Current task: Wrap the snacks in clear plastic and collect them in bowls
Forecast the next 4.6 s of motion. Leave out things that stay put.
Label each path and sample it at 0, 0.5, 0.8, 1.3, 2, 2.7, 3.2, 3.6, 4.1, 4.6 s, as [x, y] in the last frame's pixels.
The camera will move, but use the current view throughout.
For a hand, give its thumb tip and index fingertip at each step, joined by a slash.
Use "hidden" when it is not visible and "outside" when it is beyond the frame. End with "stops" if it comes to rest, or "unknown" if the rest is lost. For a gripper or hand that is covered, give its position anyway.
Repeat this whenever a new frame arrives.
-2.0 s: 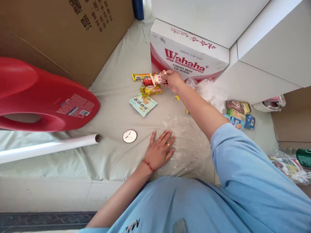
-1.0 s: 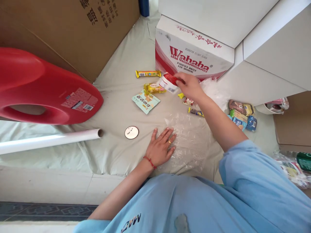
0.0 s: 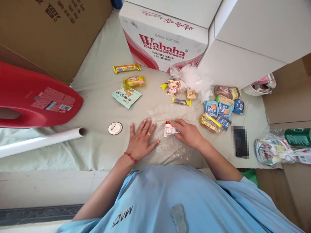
red and white snack packet: [171, 129] [171, 130] [171, 130] [172, 131] [164, 131] [168, 131] [169, 129] [169, 127] [164, 128] [245, 116]
clear plastic sheet: [170, 137] [170, 137] [168, 128] [169, 125] [162, 129] [166, 131] [172, 130] [172, 128] [164, 128] [246, 116]
left hand: [157, 140]/[156, 124] [147, 150]/[153, 145] [148, 130]/[150, 129] [162, 137]/[170, 131] [160, 136]/[165, 136] [151, 130]/[150, 130] [174, 138]/[175, 130] [172, 143]/[176, 133] [159, 154]/[162, 149] [165, 150]/[167, 146]
right hand: [175, 134]/[168, 123] [185, 159]/[180, 155] [187, 135]/[184, 136] [176, 112]/[171, 108] [169, 136]/[160, 133] [178, 142]/[170, 134] [183, 135]/[178, 130] [177, 127]/[179, 128] [159, 135]/[163, 123] [252, 115]/[251, 109]

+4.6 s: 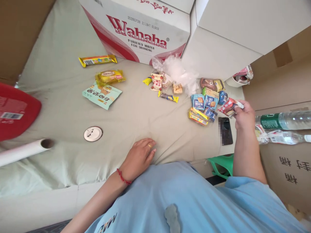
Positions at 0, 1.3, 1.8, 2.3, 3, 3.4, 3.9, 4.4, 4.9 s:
red and white snack packet: [228, 107] [221, 111] stops
clear plastic sheet: [229, 107] [221, 111] stops
clear plastic sheet: hidden [195, 99] [152, 129] [149, 121] [155, 122] [150, 126] [148, 117] [157, 132] [163, 132]
left hand: [154, 150]/[157, 145] [148, 147]/[151, 151] [160, 132]/[150, 125] [139, 126]/[138, 130] [142, 129]/[145, 130] [144, 129]/[141, 131] [119, 133]/[116, 134] [145, 139]/[150, 142] [154, 125]/[150, 123]
right hand: [235, 106]/[234, 100] [199, 105]/[198, 106] [160, 137]/[165, 136] [175, 123]/[176, 124] [163, 129]/[164, 129] [162, 128]/[164, 128] [184, 116]/[187, 115] [153, 134]/[154, 133] [168, 140]/[167, 144]

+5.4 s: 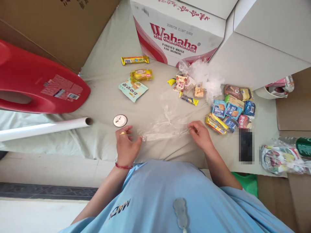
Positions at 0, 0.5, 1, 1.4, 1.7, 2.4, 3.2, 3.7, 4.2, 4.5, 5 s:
clear plastic sheet: [166, 126] [169, 126] [174, 131] stops
tan snack packet with barcode: hidden hidden [190, 86] [190, 86] [190, 86] [204, 80] [175, 121] [177, 123] [177, 123] [177, 124] [168, 124]
heap of crumpled clear plastic: [202, 76] [202, 76] [202, 76] [202, 76] [202, 76] [199, 69] [200, 76] [202, 73] [199, 77] stops
left hand: [141, 136]/[133, 128] [156, 121]/[152, 112] [160, 132]/[162, 120] [159, 136]/[161, 124] [159, 136]/[162, 124] unknown
right hand: [191, 128]/[188, 128] [182, 136]/[178, 127] [193, 103]/[190, 103] [188, 86]/[194, 82] [198, 85]/[198, 83] [217, 74]/[215, 76] [182, 127]/[176, 125] [208, 87]/[210, 79] [176, 96]/[176, 97] [179, 131]/[175, 119] [170, 130]/[167, 119]

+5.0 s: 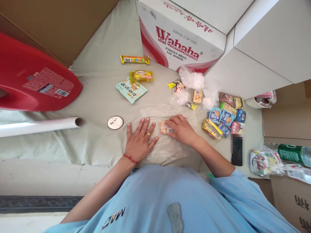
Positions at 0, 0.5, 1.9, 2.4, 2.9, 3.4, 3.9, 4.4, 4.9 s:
cream and red snack packet: [179, 87] [179, 87] [166, 129] [167, 129] [169, 132] [166, 131] [172, 128] stops
clear plastic sheet: [166, 136] [166, 136] [166, 136] [166, 136] [166, 136] [166, 136] [166, 136] [166, 126] [164, 122]
left hand: [156, 136]/[156, 122] [156, 136]/[156, 122] [156, 136]/[157, 122] [157, 136]/[157, 122] [156, 138]/[154, 123] [150, 134]/[150, 121] [146, 160]/[151, 156] [145, 124]/[146, 122] [152, 140]/[159, 138]
right hand: [169, 134]/[166, 123] [191, 92]/[187, 92] [166, 129]/[166, 119] [169, 133]/[162, 122] [166, 139]/[164, 125] [165, 129]/[162, 125] [183, 162]/[182, 155] [187, 122]/[185, 122] [173, 123]/[172, 122]

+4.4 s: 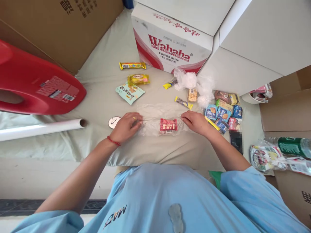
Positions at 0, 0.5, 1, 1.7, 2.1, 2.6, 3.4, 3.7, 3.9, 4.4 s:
cream and red snack packet: [169, 125] [167, 125] [169, 128] [166, 129] [163, 129] [163, 130] [171, 127] [169, 126] [162, 124] [162, 127]
clear plastic sheet: [161, 123] [160, 120] [160, 121] [160, 124] [163, 128] [165, 129] [172, 126] [170, 125] [162, 124] [162, 127]
left hand: [142, 123]/[143, 121] [148, 136]/[153, 133] [165, 134]/[172, 128] [166, 135]/[171, 128] [147, 129]/[154, 131] [153, 127]/[146, 125] [169, 139]/[173, 129] [170, 135]/[172, 131] [166, 140]/[172, 132] [146, 136]/[150, 134]
right hand: [183, 119]/[181, 120] [169, 121]/[168, 120] [169, 114]/[167, 114] [169, 127]/[164, 127] [163, 133]/[162, 134] [163, 134]/[161, 134] [182, 129]/[184, 121] [178, 126]/[178, 126] [167, 122]/[163, 124] [162, 132]/[161, 123]

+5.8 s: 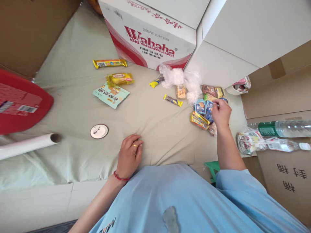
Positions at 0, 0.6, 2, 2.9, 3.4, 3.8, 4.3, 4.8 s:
small wad of clear plastic: hidden [169, 120] [155, 128] [154, 129] [155, 129] [160, 130] [194, 145] [198, 162]
pink plastic bowl: [96, 6] [96, 6] [92, 30] [183, 76] [166, 50] [164, 93] [160, 168] [172, 152]
bunch of assorted snack packets: hidden [72, 13] [75, 15] [150, 77] [157, 84] [157, 87] stops
left hand: [141, 145]/[145, 143] [160, 138]/[155, 127] [91, 56]/[83, 48] [151, 95]/[145, 93] [131, 75]/[130, 84] unknown
right hand: [215, 104]/[212, 101] [171, 120]/[172, 120] [162, 124]/[158, 124] [162, 125]/[157, 124] [162, 125]/[157, 124] [166, 123]/[163, 125] [191, 125]/[190, 129] [190, 145]/[187, 140]

